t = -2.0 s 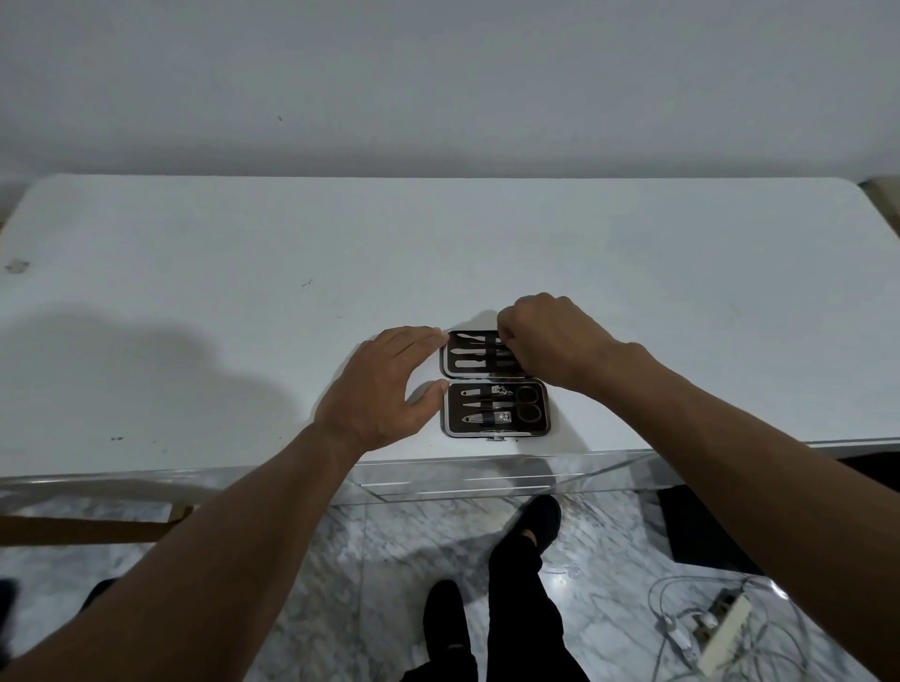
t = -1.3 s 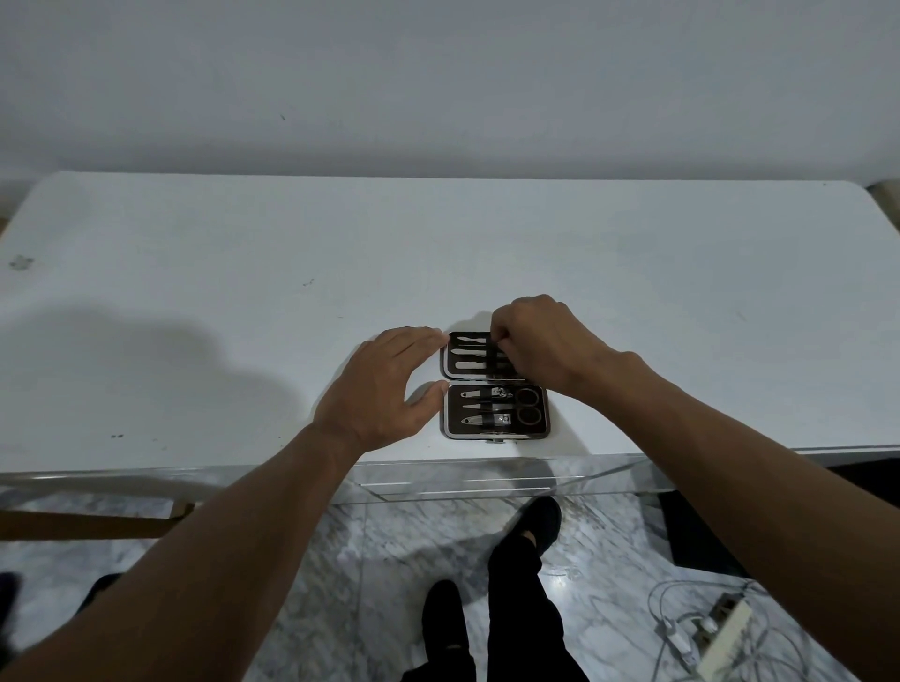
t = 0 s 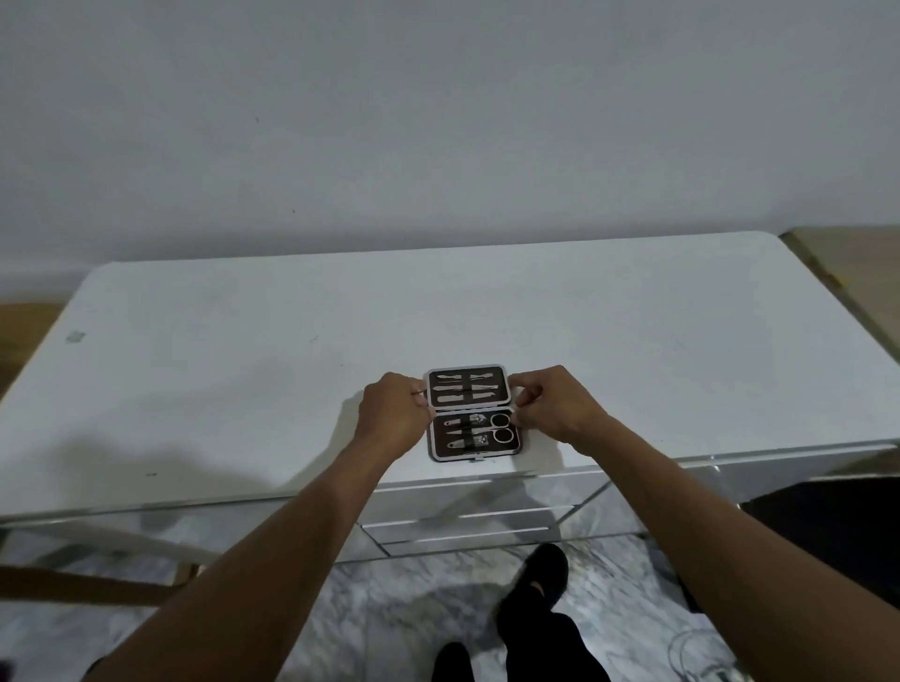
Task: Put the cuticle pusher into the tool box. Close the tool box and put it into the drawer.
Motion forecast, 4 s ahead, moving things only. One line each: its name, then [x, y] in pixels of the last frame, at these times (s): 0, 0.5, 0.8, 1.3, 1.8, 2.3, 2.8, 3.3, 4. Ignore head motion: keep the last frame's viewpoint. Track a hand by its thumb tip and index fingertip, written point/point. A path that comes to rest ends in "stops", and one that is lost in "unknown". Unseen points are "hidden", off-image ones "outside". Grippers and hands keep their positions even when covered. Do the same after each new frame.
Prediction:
brown checkered manicure tool box: [471, 411] [472, 408] [472, 411] [475, 431] [475, 415] stops
white drawer: [474, 496] [474, 496] [474, 496] [474, 496] [474, 496] [474, 496] [474, 496] [480, 501] [482, 519]
left hand: [420, 407]/[429, 400] [431, 410]/[428, 382] [428, 414]/[432, 395] [450, 452]/[439, 412] [449, 439]/[443, 414] [451, 433]/[445, 395] [454, 550]/[451, 505] [452, 571]/[443, 489] [475, 606]/[454, 508]
right hand: [518, 423]/[499, 394] [514, 417]/[503, 379] [507, 384]/[512, 395] [497, 442]/[505, 419] [500, 427]/[503, 400] [503, 427]/[505, 400] [516, 529]/[519, 482] [521, 542]/[517, 465] [535, 580]/[527, 497]

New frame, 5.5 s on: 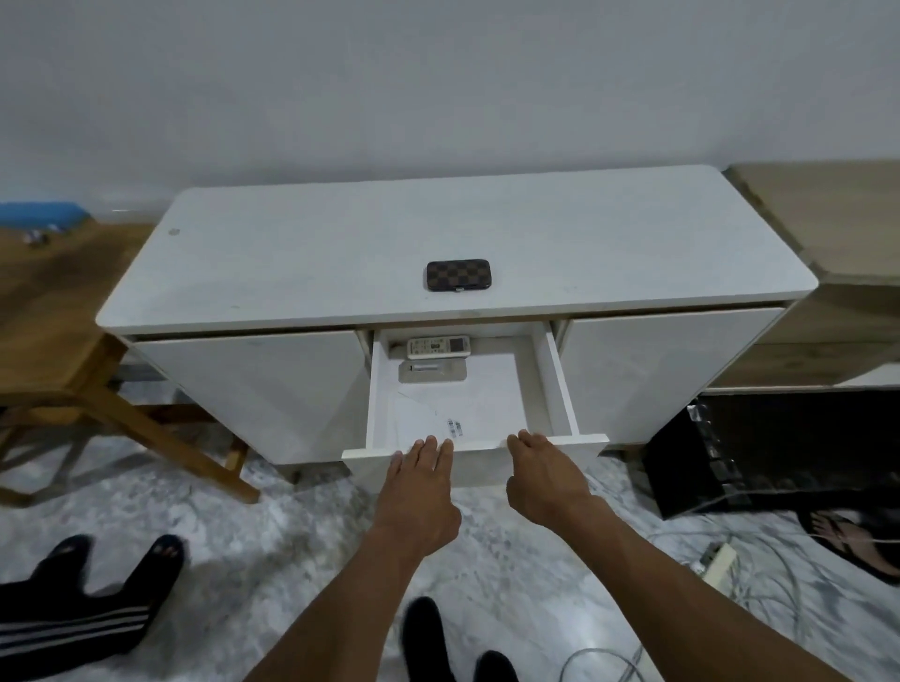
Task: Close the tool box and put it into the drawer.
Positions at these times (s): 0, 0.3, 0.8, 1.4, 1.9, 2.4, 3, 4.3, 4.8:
brown checkered manicure tool box: [458, 276] [458, 276] [458, 276] [453, 275] [464, 306] [464, 387] [464, 402] [466, 395] [466, 395]
left hand: [456, 493]/[445, 431] [444, 412]/[434, 376] [413, 285]/[404, 261] [414, 291]/[401, 277] [418, 299]/[401, 273] [419, 300]/[403, 276] [420, 299]/[404, 275] [434, 372]/[426, 341] [450, 490]/[430, 441]
right hand: [518, 475]/[515, 441] [497, 422]/[506, 418] [460, 296]/[462, 278] [449, 288]/[451, 262] [459, 322]/[465, 301] [458, 404]/[465, 378] [465, 414]/[465, 388] [477, 406]/[481, 390] [500, 490]/[509, 438]

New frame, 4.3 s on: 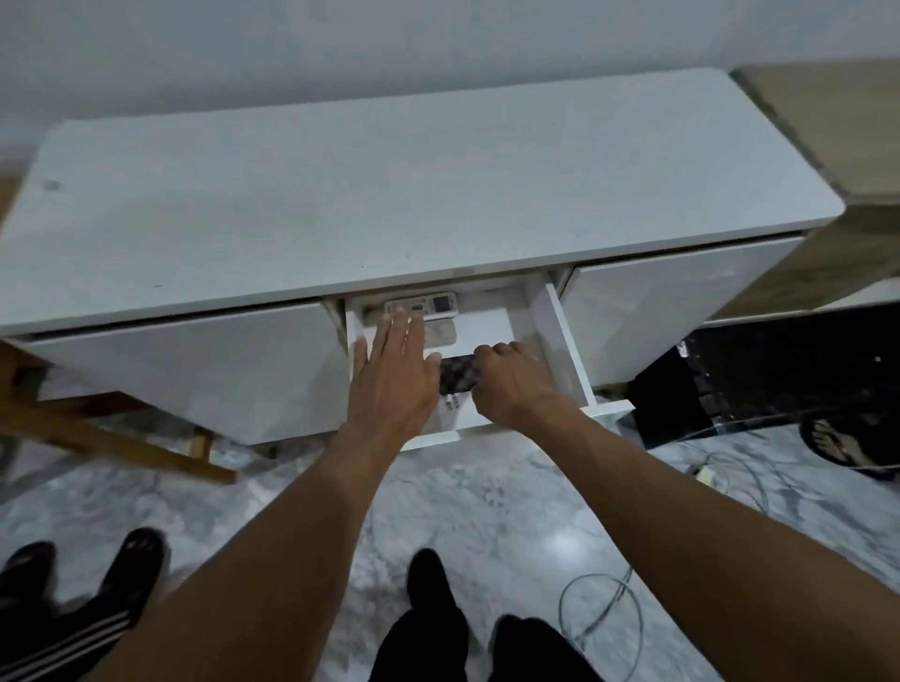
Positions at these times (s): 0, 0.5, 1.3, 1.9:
white drawer: [464, 382] [473, 393] [467, 364] [457, 321]
left hand: [430, 351]/[414, 313] [465, 490]/[434, 435] [444, 457]/[422, 387] [422, 380]/[409, 309]
right hand: [483, 385]/[483, 363] [520, 481]/[524, 420] [527, 442]/[517, 369] [496, 364]/[499, 297]

